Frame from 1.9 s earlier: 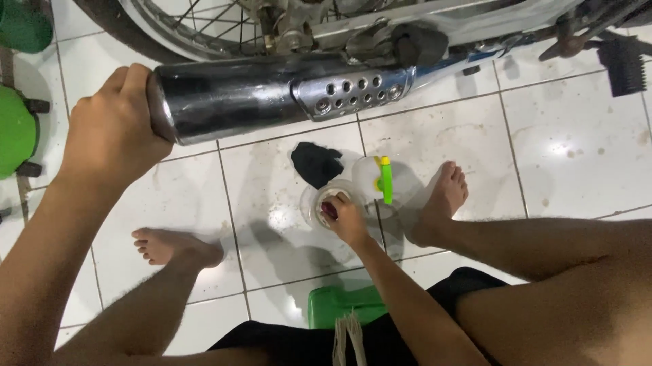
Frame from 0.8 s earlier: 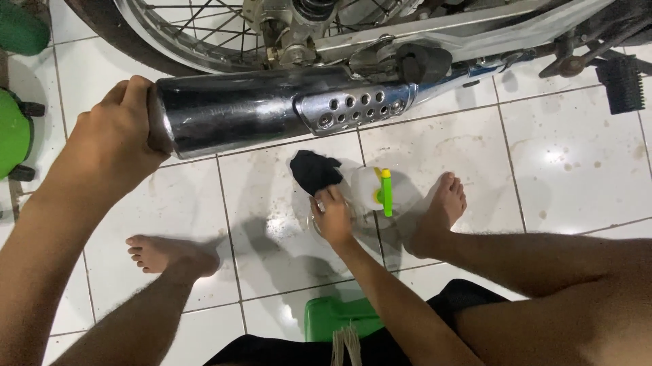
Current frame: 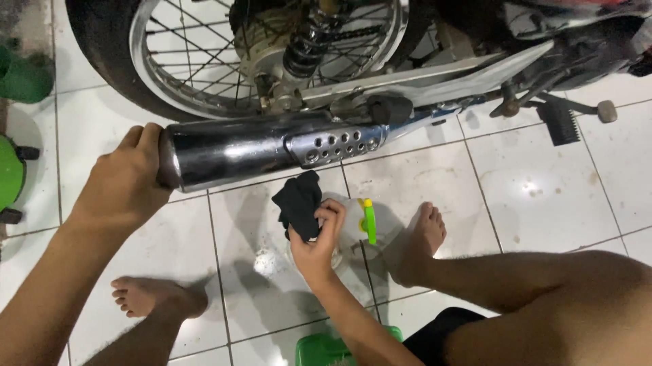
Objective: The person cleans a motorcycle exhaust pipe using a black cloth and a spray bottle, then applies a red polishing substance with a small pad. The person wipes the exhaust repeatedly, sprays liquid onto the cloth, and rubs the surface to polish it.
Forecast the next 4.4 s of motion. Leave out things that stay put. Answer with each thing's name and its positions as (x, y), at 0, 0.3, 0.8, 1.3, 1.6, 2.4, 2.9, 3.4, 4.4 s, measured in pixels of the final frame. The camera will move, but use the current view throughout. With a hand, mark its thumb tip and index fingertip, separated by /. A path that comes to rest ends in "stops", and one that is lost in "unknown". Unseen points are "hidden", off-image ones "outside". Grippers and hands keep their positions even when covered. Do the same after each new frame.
black cloth: (300, 203) (312, 170) (285, 161) (345, 140) (349, 145) (377, 133) (375, 131) (321, 131) (261, 139)
left hand: (157, 183)/(158, 147) (156, 183)/(159, 147) (159, 186)/(162, 145) (160, 182)/(161, 143) (163, 189)/(162, 146) (161, 179)/(160, 141) (156, 178)/(157, 146) (161, 177)/(162, 140) (163, 179)/(167, 133)
right hand: (301, 219)/(311, 219) (318, 180)/(342, 144) (288, 180)/(283, 144) (349, 172)/(360, 129) (348, 173)/(365, 133) (387, 151)/(392, 127) (381, 153)/(390, 128) (333, 152)/(332, 132) (276, 154)/(266, 122)

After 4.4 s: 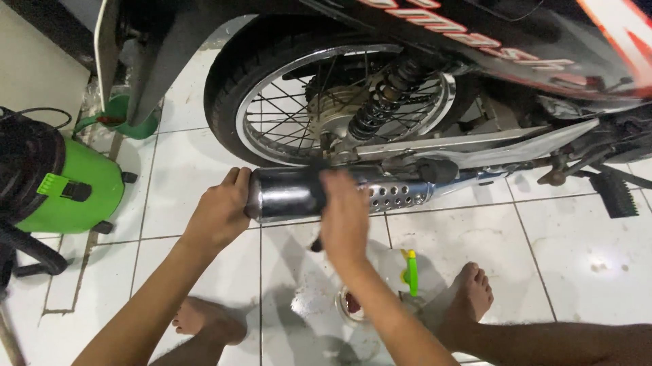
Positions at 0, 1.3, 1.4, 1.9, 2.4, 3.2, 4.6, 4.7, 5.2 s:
black cloth: (319, 188) (282, 193) (265, 188) (252, 185) (282, 200) (290, 226) (357, 220) (373, 218) (382, 213)
left hand: (240, 213)/(248, 177) (234, 209)/(242, 189) (239, 208)/(245, 187) (238, 229)/(246, 156) (251, 220)/(249, 173) (244, 213)/(249, 177) (234, 217)/(247, 174) stops
right hand: (330, 201)/(326, 176) (297, 218)/(284, 190) (273, 215)/(263, 184) (248, 204)/(254, 174) (276, 221)/(288, 191) (272, 246)/(289, 228) (357, 238)/(370, 216) (378, 228)/(391, 207) (382, 223)/(399, 200)

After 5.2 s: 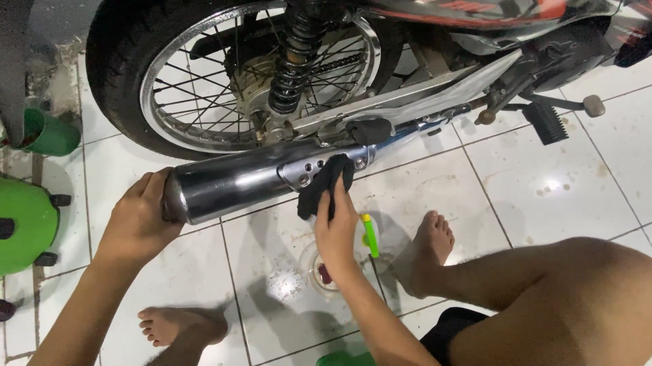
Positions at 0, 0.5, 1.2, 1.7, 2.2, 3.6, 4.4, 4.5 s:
black cloth: (325, 185) (332, 181) (358, 177) (353, 190) (296, 227) (274, 225) (264, 213) (281, 205)
left hand: (170, 220)/(172, 173) (175, 223)/(173, 172) (171, 218)/(171, 173) (171, 220)/(168, 174) (169, 220)/(170, 181) (170, 223)/(173, 174) (186, 227)/(173, 174) (201, 241)/(163, 180)
right hand: (327, 195)/(340, 168) (312, 186)/(351, 160) (350, 183)/(374, 150) (349, 187)/(366, 161) (300, 216)/(318, 204) (258, 250)/(271, 209) (255, 240)/(259, 196) (274, 226)/(281, 188)

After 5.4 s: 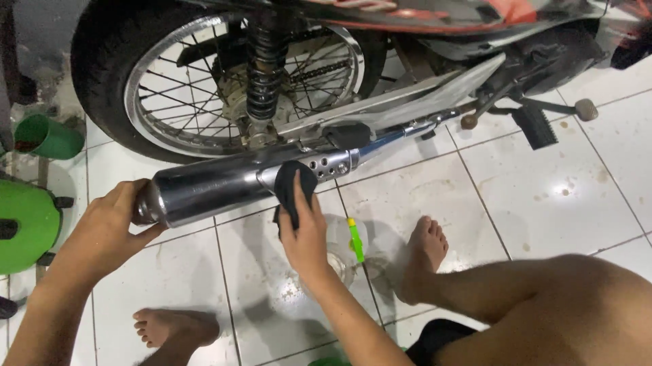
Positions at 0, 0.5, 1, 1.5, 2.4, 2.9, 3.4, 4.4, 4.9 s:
black cloth: (292, 190) (311, 177) (310, 175) (326, 178) (307, 173) (312, 153) (283, 169) (294, 162) (261, 152)
left hand: (162, 227)/(148, 187) (164, 224)/(152, 205) (162, 219)/(151, 196) (162, 223)/(153, 183) (154, 223)/(151, 182) (154, 218)/(154, 197) (154, 221)/(156, 197) (157, 225)/(154, 180) (152, 223)/(152, 176)
right hand: (285, 209)/(299, 172) (301, 197)/(321, 154) (301, 198)/(316, 154) (314, 187)/(340, 154) (276, 175)/(294, 151) (299, 164)/(314, 148) (278, 181)/(275, 145) (275, 176)/(289, 148) (252, 162)/(249, 117)

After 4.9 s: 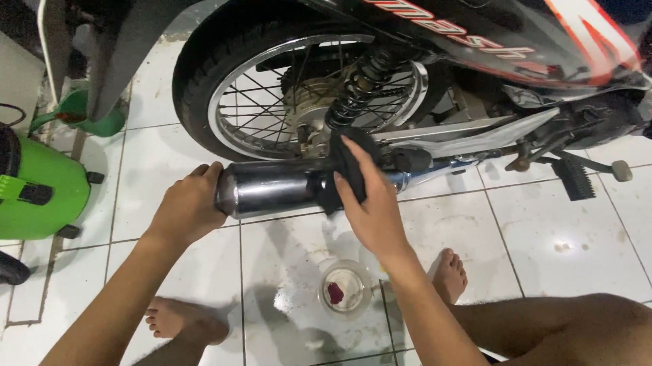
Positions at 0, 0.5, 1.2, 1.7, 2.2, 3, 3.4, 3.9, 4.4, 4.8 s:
black cloth: (347, 166) (290, 168) (305, 171) (271, 163) (250, 178) (297, 195) (271, 209) (294, 210) (323, 221) (336, 236)
left hand: (213, 214)/(217, 170) (210, 214)/(220, 173) (212, 212)/(218, 172) (210, 208)/(220, 171) (212, 208)/(220, 171) (207, 207)/(221, 175) (207, 208)/(220, 177) (211, 207)/(220, 177) (214, 207)/(220, 180) (216, 209)/(219, 184)
right hand: (339, 174)/(341, 132) (284, 198)/(275, 169) (296, 202)/(290, 172) (271, 195)/(258, 166) (253, 221)/(235, 191) (292, 231)/(280, 204) (279, 254)/(261, 229) (287, 245)/(276, 219) (314, 248)/(307, 221) (335, 245)/(334, 225)

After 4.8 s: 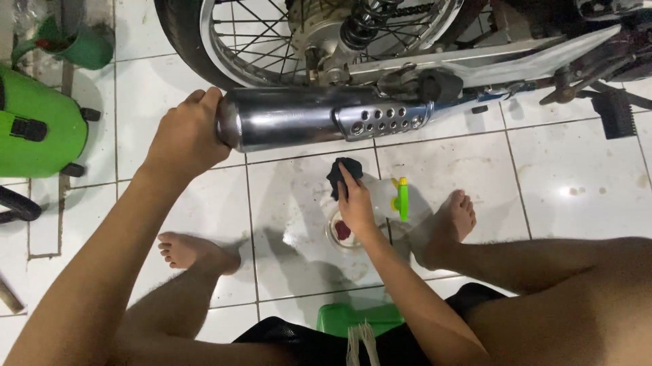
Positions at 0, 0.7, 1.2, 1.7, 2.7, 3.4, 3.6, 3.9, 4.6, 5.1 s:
black cloth: (343, 176) (332, 185) (332, 185) (332, 185) (296, 187) (337, 186) stops
spray bottle with green and yellow trigger: (396, 198) (396, 198) (397, 200) (403, 198) (404, 203) (378, 205) (353, 218) (321, 236) (333, 234) (328, 234)
left hand: (214, 142)/(216, 114) (211, 140)/(211, 121) (214, 145)/(211, 120) (261, 226)/(220, 215) (296, 196)/(298, 178) (318, 208)/(322, 181) (247, 203)/(244, 191) (179, 132)/(178, 137) (200, 96)/(216, 112) (195, 102)/(207, 134)
right hand: (342, 184)/(342, 165) (355, 192)/(350, 181) (373, 204)/(394, 192) (392, 186)/(395, 179) (391, 185)/(388, 186) (366, 191)/(366, 194) (337, 202)/(339, 208) (301, 229)/(307, 235) (311, 225)/(314, 226) (304, 229)/(306, 239)

